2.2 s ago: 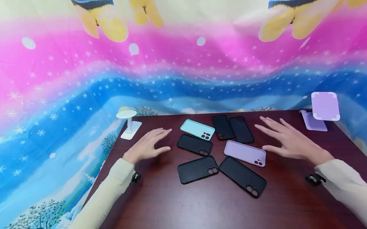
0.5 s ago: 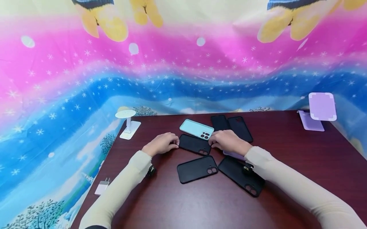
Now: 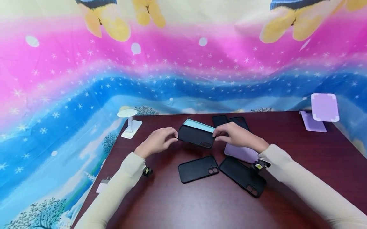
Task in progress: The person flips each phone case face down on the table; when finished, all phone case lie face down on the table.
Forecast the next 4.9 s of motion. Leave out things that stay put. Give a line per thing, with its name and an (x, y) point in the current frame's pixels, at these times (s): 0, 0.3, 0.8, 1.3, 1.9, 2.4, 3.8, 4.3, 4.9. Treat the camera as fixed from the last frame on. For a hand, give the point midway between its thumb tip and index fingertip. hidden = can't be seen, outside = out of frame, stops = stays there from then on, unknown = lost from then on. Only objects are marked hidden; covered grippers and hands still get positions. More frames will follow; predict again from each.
black phone case: (196, 136) (199, 136) (202, 135) (205, 139) (214, 147) (215, 144) (217, 144) (215, 145) (213, 144)
left hand: (178, 140) (180, 141) (184, 144) (186, 147) (198, 162) (207, 163) (215, 166) (214, 160) (216, 156)
right hand: (216, 140) (217, 142) (220, 144) (227, 145) (235, 136) (226, 125) (219, 126) stops

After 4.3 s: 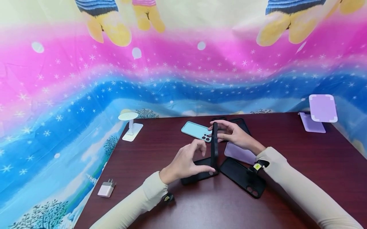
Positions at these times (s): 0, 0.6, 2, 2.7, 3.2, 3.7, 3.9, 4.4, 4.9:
black phone case: (214, 146) (212, 145) (201, 141) (178, 145) (175, 148) stops
left hand: (213, 160) (216, 156) (199, 149) (176, 152) (174, 155) (172, 155) (170, 153) (178, 166) (185, 174)
right hand: (215, 128) (217, 129) (209, 123) (186, 132) (182, 136) (181, 136) (187, 136) (223, 159) (224, 178)

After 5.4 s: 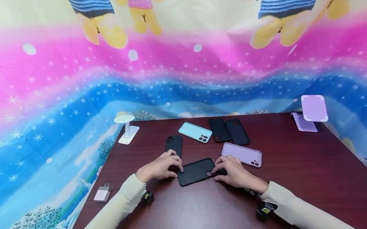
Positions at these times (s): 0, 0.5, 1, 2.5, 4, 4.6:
black phone case: (197, 172) (196, 167) (203, 145) (218, 140) (219, 140) (213, 143)
left hand: (182, 176) (180, 174) (187, 157) (215, 162) (216, 164) (212, 151)
right hand: (215, 177) (216, 169) (224, 138) (226, 123) (221, 127) (220, 127)

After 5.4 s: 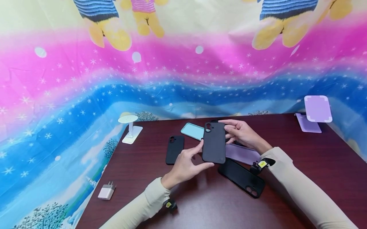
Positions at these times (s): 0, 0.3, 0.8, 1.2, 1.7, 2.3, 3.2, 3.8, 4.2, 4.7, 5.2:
black phone case: (214, 143) (213, 145) (195, 169) (182, 186) (173, 184) (175, 182) (180, 187) stops
black phone case: (241, 178) (241, 178) (241, 178) (241, 178) (241, 178) (241, 178) (241, 178) (246, 171) (239, 156) (232, 146) (235, 147)
left hand: (210, 153) (208, 155) (191, 177) (178, 195) (167, 193) (168, 190) (224, 176) (217, 173) (209, 159) (204, 154) (203, 158)
right hand: (224, 125) (221, 127) (203, 153) (188, 169) (183, 171) (188, 174) (265, 185) (262, 180) (251, 166) (242, 160) (243, 161)

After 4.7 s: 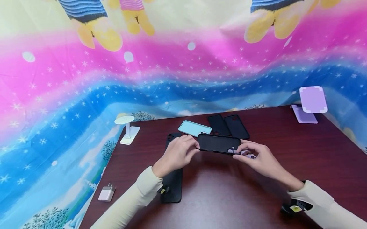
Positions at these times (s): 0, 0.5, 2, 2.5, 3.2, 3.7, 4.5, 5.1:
black phone case: (219, 144) (219, 145) (218, 146) (218, 146) (223, 148) (222, 145) (213, 144) (206, 154)
left hand: (201, 151) (200, 156) (215, 168) (216, 170) (218, 173) (219, 167) (210, 153) (204, 162)
right hand: (238, 155) (240, 156) (224, 124) (224, 125) (221, 129) (224, 129) (221, 125) (213, 136)

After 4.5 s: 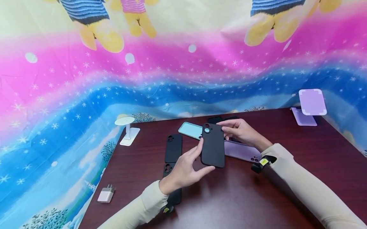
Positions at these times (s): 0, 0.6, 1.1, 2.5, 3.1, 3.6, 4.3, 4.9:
black phone case: (213, 145) (206, 155) (200, 174) (194, 182) stops
lavender phone case: (241, 151) (241, 151) (241, 151) (241, 151) (241, 151) (244, 150) (234, 138) (225, 131)
left hand: (210, 154) (204, 163) (199, 183) (202, 175) (226, 153) (226, 156) (214, 146) (207, 145)
right hand: (221, 127) (213, 137) (204, 157) (209, 156) (263, 153) (263, 153) (255, 144) (244, 141)

